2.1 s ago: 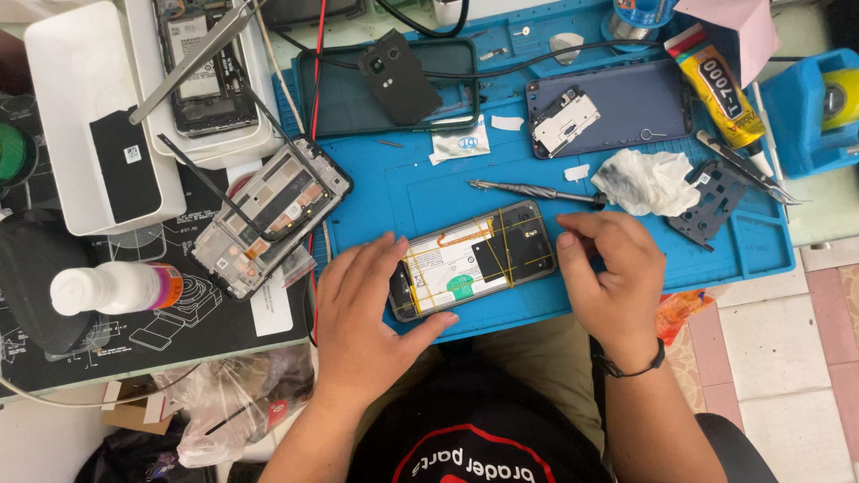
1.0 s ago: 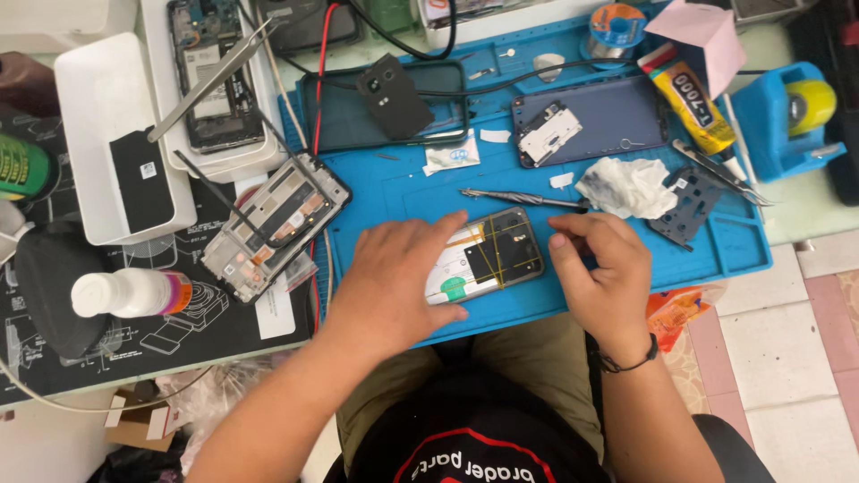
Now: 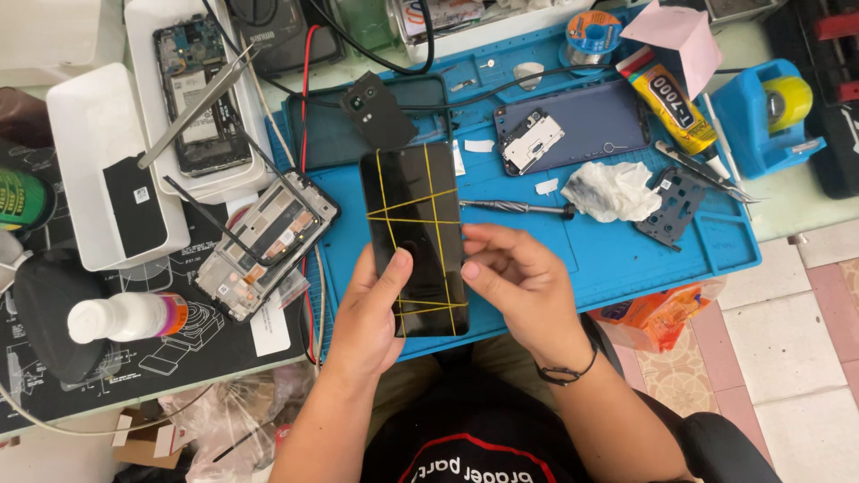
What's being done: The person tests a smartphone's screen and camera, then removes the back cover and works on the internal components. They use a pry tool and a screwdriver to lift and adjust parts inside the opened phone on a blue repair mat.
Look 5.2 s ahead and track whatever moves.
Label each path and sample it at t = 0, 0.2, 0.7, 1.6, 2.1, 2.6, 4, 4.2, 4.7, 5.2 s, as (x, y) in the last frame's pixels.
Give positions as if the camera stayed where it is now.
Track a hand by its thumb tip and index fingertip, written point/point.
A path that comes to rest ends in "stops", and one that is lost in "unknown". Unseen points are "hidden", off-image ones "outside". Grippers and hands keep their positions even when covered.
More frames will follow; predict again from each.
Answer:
smartphone with its back cover off: (416, 241) (411, 246) (409, 250) (412, 253) (422, 256) (423, 257) (423, 258) (426, 259) stops
yellow rubber band: (413, 211) (406, 225) (405, 232) (409, 223) (421, 232) (423, 234) (423, 236) (426, 238) stops
yellow rubber band: (439, 239) (435, 242) (433, 246) (439, 251) (448, 254) (448, 255) (449, 255) stops
yellow rubber band: (391, 239) (386, 250) (386, 254) (388, 251) (398, 263) (399, 263) stops
left hand: (401, 254)/(413, 228) (416, 269)/(409, 228) (419, 270)/(408, 227) (373, 252)/(406, 227) (375, 254)/(416, 239) (367, 255)/(417, 238) (372, 248)/(418, 231) stops
right hand: (469, 273)/(470, 232) (470, 272)/(468, 245) (465, 278)/(465, 252) (468, 274)/(468, 250) (472, 279)/(472, 240) (474, 280)/(475, 243) (471, 284)/(474, 246) (474, 283)/(479, 241) (473, 288)/(482, 234) (473, 288)/(480, 234)

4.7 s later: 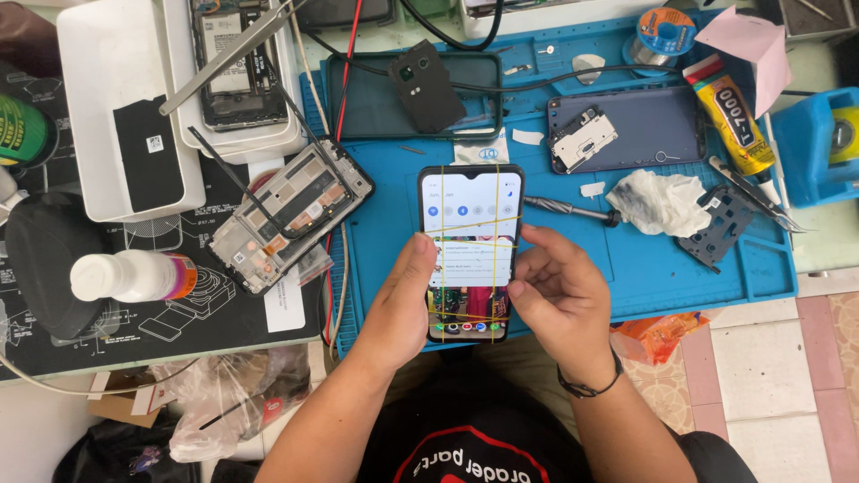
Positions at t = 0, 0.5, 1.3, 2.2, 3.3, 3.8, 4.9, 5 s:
smartphone with its back cover off: (470, 254) (469, 253) (470, 248) (460, 271) (482, 286) (438, 276) (469, 331) (471, 316)
yellow rubber band: (471, 233) (471, 233) (472, 218) (456, 236) (602, 111) (560, 168) (574, 166) (574, 166)
yellow rubber band: (468, 321) (467, 320) (463, 319) (448, 353) (449, 343) (418, 363) (435, 416) (440, 401)
yellow rubber band: (495, 255) (496, 254) (499, 247) (480, 297) (501, 285) (469, 282) (505, 334) (504, 315)
yellow rubber band: (443, 255) (443, 254) (447, 248) (451, 271) (483, 282) (413, 274) (438, 329) (444, 315)
left hand: (419, 238)/(467, 228) (419, 238)/(468, 227) (459, 290)/(467, 234) (443, 326)/(463, 267) (448, 355)/(475, 303) (392, 325)/(458, 245) (402, 396)/(485, 286) (410, 383)/(469, 277)
right hand: (512, 288)/(530, 232) (512, 288)/(528, 231) (512, 276)/(522, 223) (492, 256)/(474, 218) (608, 147)/(602, 161) (566, 183)/(577, 177) (598, 304)/(628, 280) (590, 283)/(612, 254)

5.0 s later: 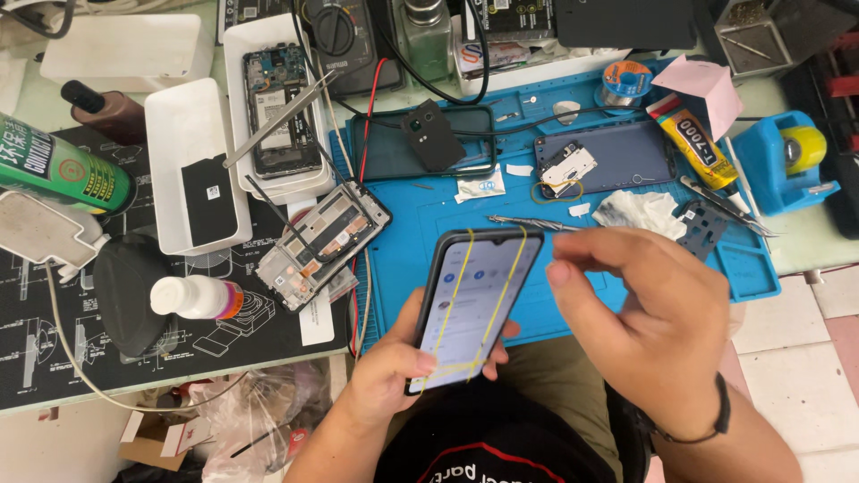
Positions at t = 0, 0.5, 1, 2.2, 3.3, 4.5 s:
smartphone with its back cover off: (472, 306) (488, 288) (419, 270) (418, 267) (394, 257) (399, 267)
yellow rubber band: (450, 372) (465, 331) (433, 336) (421, 352) (526, 179) (526, 179)
yellow rubber band: (499, 303) (528, 249) (494, 291) (454, 284) (457, 306) (516, 198)
yellow rubber band: (451, 306) (495, 281) (393, 272) (409, 269) (378, 266) (385, 273)
left hand: (425, 358)/(471, 277) (466, 359)/(476, 296) (405, 334)/(423, 241) (429, 289)/(414, 244) (411, 287)/(422, 235) (372, 286)/(414, 240)
right hand: (556, 262)/(567, 236) (541, 238)/(552, 184) (528, 280)/(521, 278) (453, 361)/(437, 348) (493, 264)/(492, 238) (531, 216)/(531, 197)

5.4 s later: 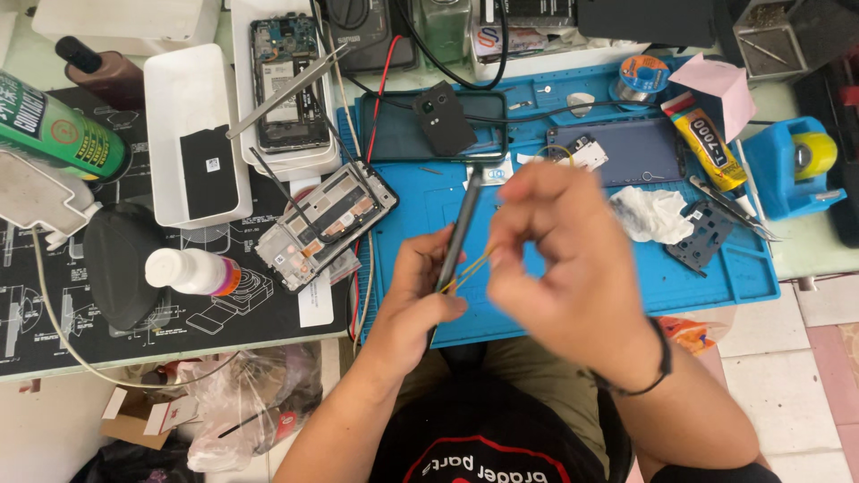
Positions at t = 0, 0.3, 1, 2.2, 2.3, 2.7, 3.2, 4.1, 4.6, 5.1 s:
smartphone with its back cover off: (458, 244) (402, 239) (387, 243) (397, 250) (396, 248) (399, 248) (400, 249) (433, 251) (434, 246) (438, 241)
yellow rubber band: (558, 182) (558, 182) (558, 182) (546, 183) (548, 184) (556, 141) (539, 99) stops
yellow rubber band: (554, 156) (554, 156) (554, 156) (545, 180) (547, 181) (556, 141) (539, 99) stops
yellow rubber band: (541, 183) (544, 183) (544, 183) (545, 186) (547, 187) (557, 144) (539, 99) stops
yellow rubber band: (471, 271) (417, 345) (555, 175) (552, 178) (554, 179) (559, 136) (539, 97) stops
silver and black phone bracket: (581, 154) (581, 154) hidden (561, 147) (560, 151) (560, 159) stops
left hand: (456, 303)/(454, 236) (400, 273)/(404, 213) (385, 268)/(397, 213) (397, 267)/(405, 220) (398, 264)/(413, 219) (397, 267)/(410, 222) (386, 270)/(403, 218) (374, 253)/(451, 228) (373, 254)/(458, 227) (378, 246)/(464, 225)
right hand: (497, 262)/(513, 191) (458, 371)/(446, 359) (571, 172)/(566, 163) (557, 184)/(554, 161) (565, 178)/(560, 163) (571, 133)/(574, 115) (549, 77)/(569, 48) (450, 352)/(469, 302) (452, 342)/(499, 254) (444, 337)/(482, 248)

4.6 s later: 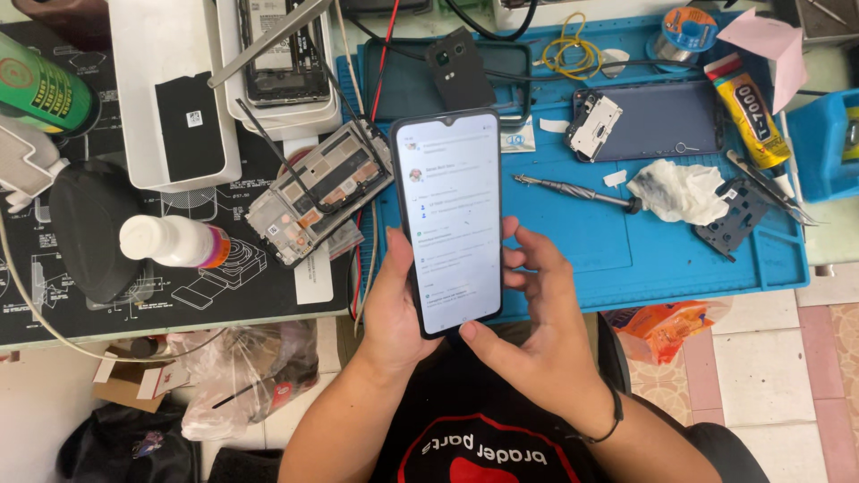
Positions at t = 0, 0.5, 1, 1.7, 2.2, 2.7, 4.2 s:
smartphone with its back cover off: (451, 223) (455, 216) (461, 217) (476, 224) (487, 224) (492, 244) (496, 246)
silver precision screwdriver: (577, 192) (577, 192) (577, 192) (577, 192) (577, 192) (577, 192) (607, 175)
left hand: (384, 231)/(480, 201) (389, 222)/(484, 199) (394, 206)/(484, 213) (409, 225)/(478, 224) (319, 248)/(358, 206) (426, 286)/(405, 242) (432, 273)/(415, 240)
right hand: (467, 329)/(524, 233) (458, 323)/(505, 226) (479, 313)/(498, 232) (491, 287)/(492, 246) (543, 257)/(548, 234) (528, 275)/(516, 249) (635, 189)/(633, 174)

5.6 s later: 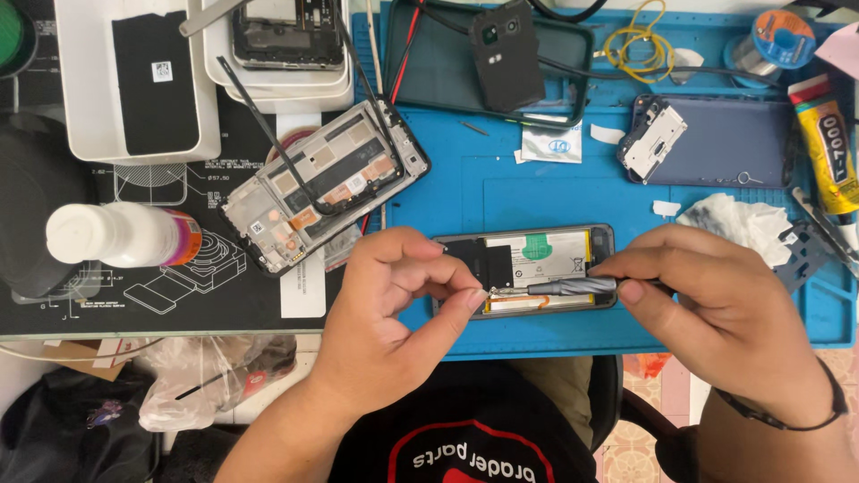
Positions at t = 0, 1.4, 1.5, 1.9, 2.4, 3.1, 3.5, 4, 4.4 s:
silver precision screwdriver: (570, 287) (592, 247) (584, 236) (509, 234) (474, 241) (479, 242) hidden hidden hidden
left hand: (470, 305)/(429, 252) (473, 317)/(443, 247) (489, 337)/(463, 265) (490, 348)/(471, 279) (487, 345)/(470, 277) (489, 343)/(472, 277) stops
right hand: (632, 291)/(614, 270) (635, 257)/(639, 227) (629, 250)/(630, 225) (544, 248)/(549, 229) (528, 280)/(545, 243) (547, 245)/(533, 217) (508, 274)/(522, 231) (559, 261)/(536, 227) (542, 256)/(520, 225)

